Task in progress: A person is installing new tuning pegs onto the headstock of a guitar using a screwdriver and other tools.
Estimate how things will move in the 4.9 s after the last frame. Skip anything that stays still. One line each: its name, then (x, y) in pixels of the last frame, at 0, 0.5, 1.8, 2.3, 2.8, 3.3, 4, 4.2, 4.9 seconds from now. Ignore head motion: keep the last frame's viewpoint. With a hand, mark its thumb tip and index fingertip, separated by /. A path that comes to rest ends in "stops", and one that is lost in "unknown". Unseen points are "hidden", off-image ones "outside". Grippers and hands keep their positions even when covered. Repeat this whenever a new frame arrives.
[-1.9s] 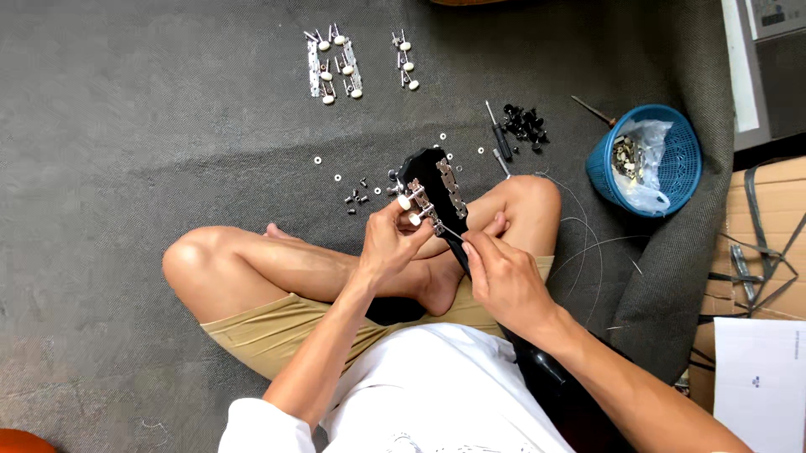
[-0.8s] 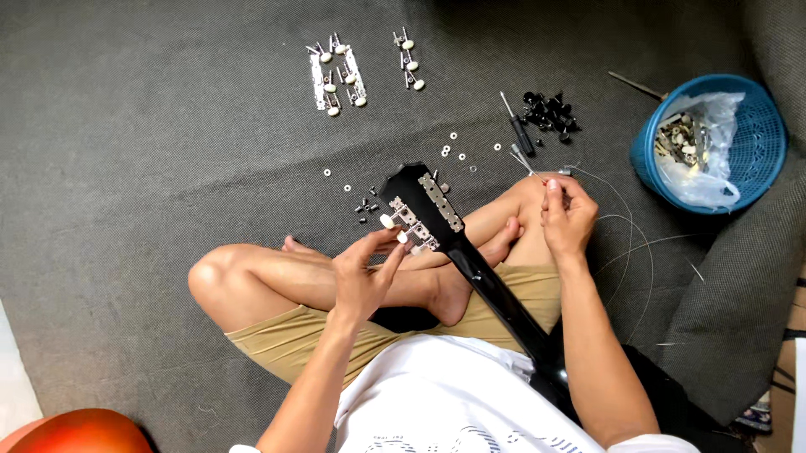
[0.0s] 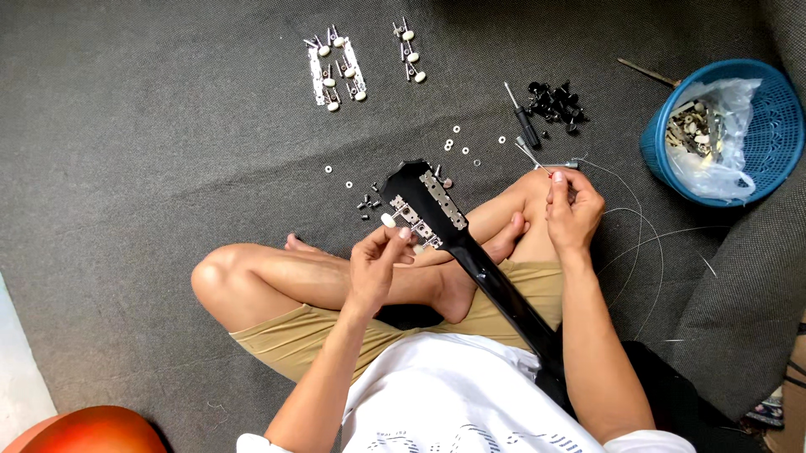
black guitar: (491, 279) (491, 279) (491, 279) (491, 279) (491, 279) (491, 279) (499, 276) (586, 286) (482, 301)
small red-handled screwdriver: (552, 172) (551, 174) (614, 149) (624, 149) stops
left hand: (407, 231)/(411, 243) (417, 243)/(423, 261) (414, 267)/(411, 265) (434, 284)/(416, 304) (434, 267)/(420, 286) (435, 265)/(423, 285) (423, 287)/(410, 302) stops
right hand: (560, 174)/(549, 170) (562, 175)/(550, 173) (610, 160)/(638, 149) (544, 186)/(562, 163) (547, 170)/(557, 158) (547, 165)/(556, 158) (436, 268)/(445, 246) (519, 263)/(531, 241) (418, 266)/(433, 264)

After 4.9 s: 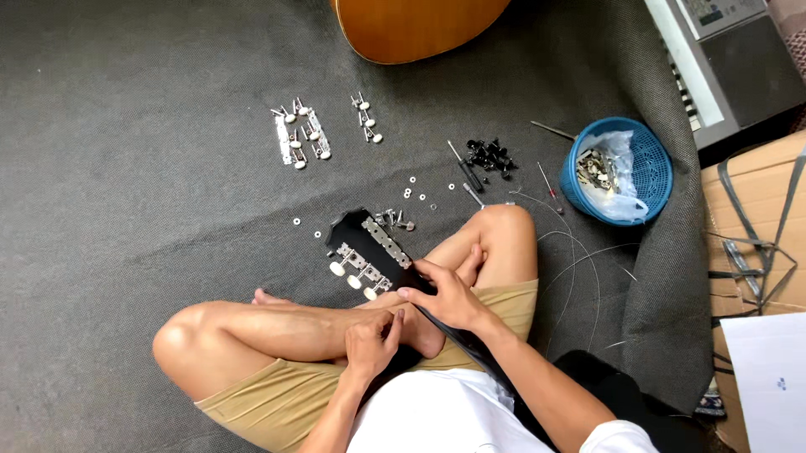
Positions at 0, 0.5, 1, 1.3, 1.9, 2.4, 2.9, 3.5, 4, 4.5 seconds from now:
black guitar: (456, 327) (439, 315) (439, 315) (439, 315) (439, 315) (436, 300) (435, 300) (437, 302) (427, 293) (428, 288)
tuning peg with white knob: (374, 136) (374, 136) (374, 136) (374, 136) (393, 149) (385, 220) (380, 212) (382, 210) (379, 201) (377, 193)
metal tuner post with gear: (368, 136) (368, 136) (368, 136) (368, 136) (368, 136) (368, 136) (368, 136) (368, 136) (366, 135) (386, 160)
left hand: (399, 315)/(390, 334) (403, 307)/(392, 324) (410, 306)/(402, 308) (409, 303)/(401, 304) (355, 285)/(366, 276) (375, 228)/(350, 190) (371, 223)/(348, 191) (373, 219)/(351, 190) (371, 216)/(346, 186) (367, 209)/(366, 198)
right hand: (401, 289)/(414, 287) (444, 240)/(437, 232) (417, 185)/(414, 182) (381, 143)/(382, 142) (391, 153)/(389, 146) (392, 216)/(391, 208) (382, 210)/(381, 204) (401, 160)/(400, 156) (367, 134)/(372, 131) (378, 151)/(379, 151)

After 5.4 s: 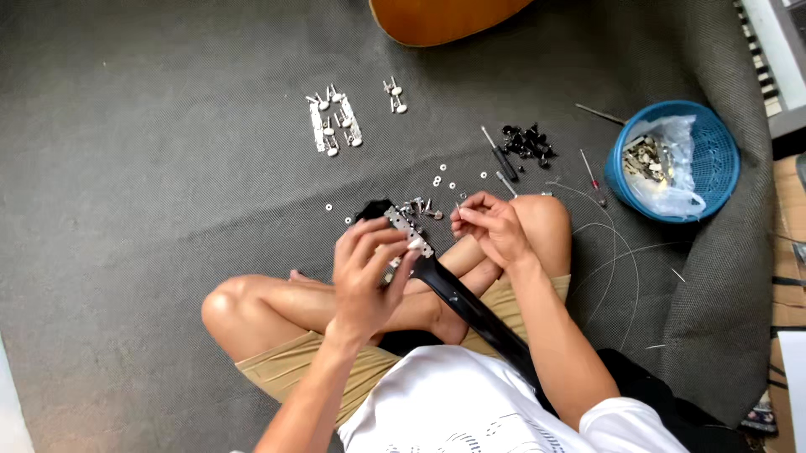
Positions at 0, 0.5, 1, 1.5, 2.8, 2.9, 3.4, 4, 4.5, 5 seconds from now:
tuning peg with white knob: (414, 245) (422, 281) (431, 254) (428, 242) (433, 260) stops
metal tuner post with gear: (458, 209) hidden hidden hidden (472, 241) (479, 244) (481, 259) hidden hidden hidden
left hand: (414, 251)/(410, 251) (417, 298)/(417, 288) (432, 267)/(404, 233) (426, 253)/(386, 209) (433, 262)/(426, 245) (450, 271)/(451, 259) (474, 270)/(476, 252) (448, 286)/(441, 280) (376, 285)/(370, 283) (353, 281)/(345, 275)
right hand: (464, 212)/(462, 207) (445, 244)/(445, 257) (439, 255)/(437, 247) (438, 239)/(433, 236) (490, 219)/(459, 212) (503, 218)/(465, 211) (504, 234)/(460, 222) (468, 270)/(449, 248) (462, 205)/(460, 208) (438, 235)/(440, 241)

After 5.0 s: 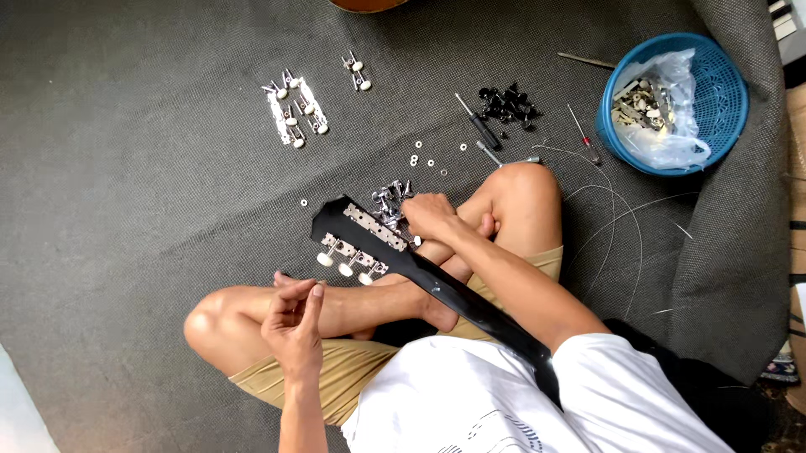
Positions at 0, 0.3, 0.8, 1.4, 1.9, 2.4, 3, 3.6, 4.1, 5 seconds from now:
black guitar: (453, 294) (453, 294) (443, 294) (446, 279) (442, 302) stops
tuning peg with white knob: (414, 240) (414, 240) (414, 240) (391, 232) (357, 220) (345, 214) (352, 221) (352, 211) stops
left hand: (317, 289)/(309, 283) (328, 285)/(325, 278) (333, 289)/(321, 278) (340, 267)/(333, 262) (294, 265)/(294, 257) (312, 284)/(308, 277) (341, 240)/(342, 225) (339, 237)/(340, 222) (333, 238)/(334, 223) (332, 239)/(334, 226)
right hand: (418, 220)/(420, 226) (443, 176)/(445, 174) (418, 220)/(415, 226) (415, 233)/(410, 224) (361, 220)/(357, 223) (346, 215)/(340, 202) (395, 198)/(390, 184) (403, 207)/(393, 182) (404, 207)/(390, 185) (415, 202)/(397, 188)

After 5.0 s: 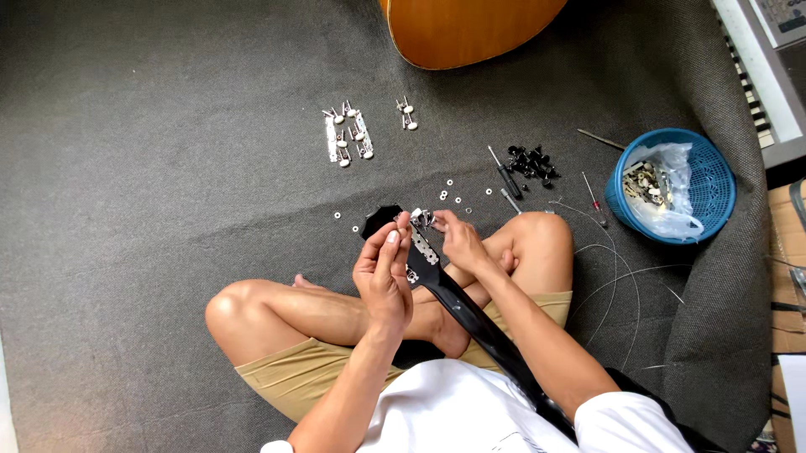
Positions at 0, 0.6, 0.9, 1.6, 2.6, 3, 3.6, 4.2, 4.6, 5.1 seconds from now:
tuning peg with white knob: (414, 215) (416, 215) (414, 215) (414, 217) (410, 219) (411, 220) (412, 225) (413, 230) stops
left hand: (395, 234)/(397, 224) (394, 235)/(396, 225) (398, 234)/(398, 223) (397, 255)/(407, 238) (391, 261)/(402, 235) (390, 262)/(401, 236) (381, 251)/(395, 231) (378, 250)/(394, 232) (331, 227)/(332, 207) (366, 231)/(373, 218)
right hand: (449, 228)/(434, 214) (439, 211)/(439, 215) (416, 218)/(427, 213) (410, 220)/(423, 221) (401, 224)/(405, 221) (404, 216)/(400, 220) (407, 236)/(398, 223) (405, 223)/(394, 220) (402, 220)/(398, 222) (401, 217)/(397, 221)

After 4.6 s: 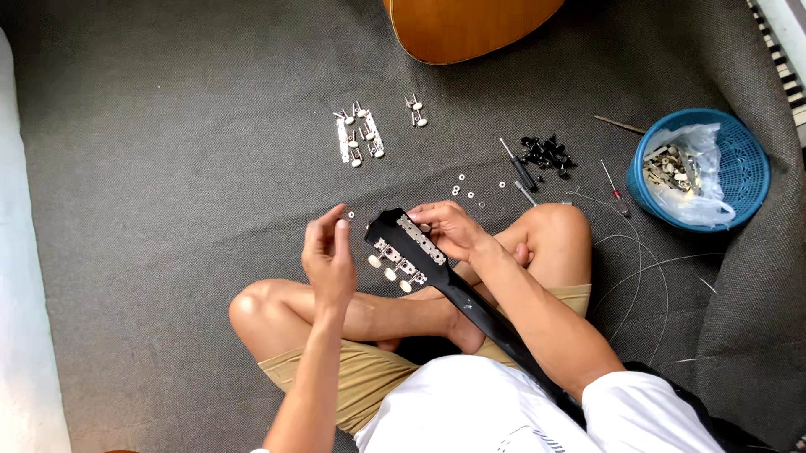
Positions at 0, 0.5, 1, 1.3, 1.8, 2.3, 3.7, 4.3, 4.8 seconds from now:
left hand: (340, 226)/(340, 206) (376, 229)/(383, 215) (378, 231)/(383, 213) (378, 234)/(382, 218) (377, 228)/(382, 211) (377, 231)/(382, 214) (381, 233)/(384, 215) (383, 231)/(381, 224) (348, 219)/(384, 221)
right hand: (410, 217)/(406, 218) (408, 213)/(404, 217) (415, 211)/(411, 212) (457, 227)/(456, 204) (425, 234)/(421, 229) (416, 222)/(416, 214) (425, 204)/(417, 196) (394, 218)/(389, 218) (402, 203)/(397, 199)

